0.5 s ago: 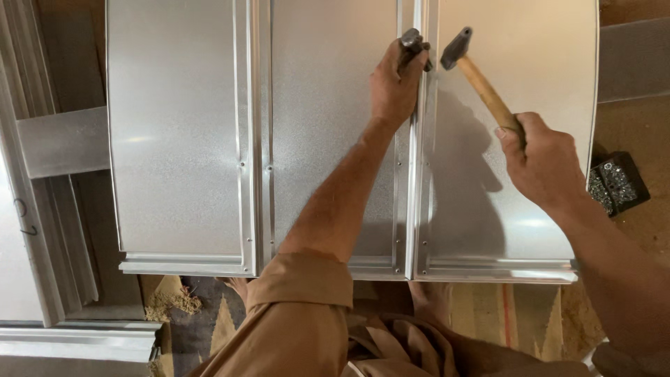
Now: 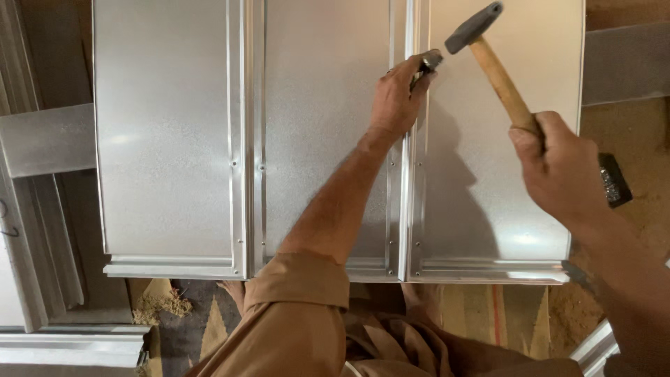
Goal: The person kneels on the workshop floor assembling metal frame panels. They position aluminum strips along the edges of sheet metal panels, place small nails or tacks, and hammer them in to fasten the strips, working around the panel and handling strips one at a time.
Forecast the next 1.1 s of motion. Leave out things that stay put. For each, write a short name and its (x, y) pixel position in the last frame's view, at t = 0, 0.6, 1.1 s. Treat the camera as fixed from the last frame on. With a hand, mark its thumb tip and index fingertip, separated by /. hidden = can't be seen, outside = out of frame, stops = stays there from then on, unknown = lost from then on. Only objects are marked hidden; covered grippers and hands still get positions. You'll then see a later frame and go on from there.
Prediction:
wooden-handled hammer: (498, 79) (463, 207) (401, 300)
steel punch: (426, 66) (382, 69) hidden
left hand: (426, 66)/(423, 49) (402, 81)/(400, 83) (366, 224)/(385, 215)
right hand: (528, 123)/(533, 135) (484, 241)/(495, 245) (428, 308)/(439, 314)

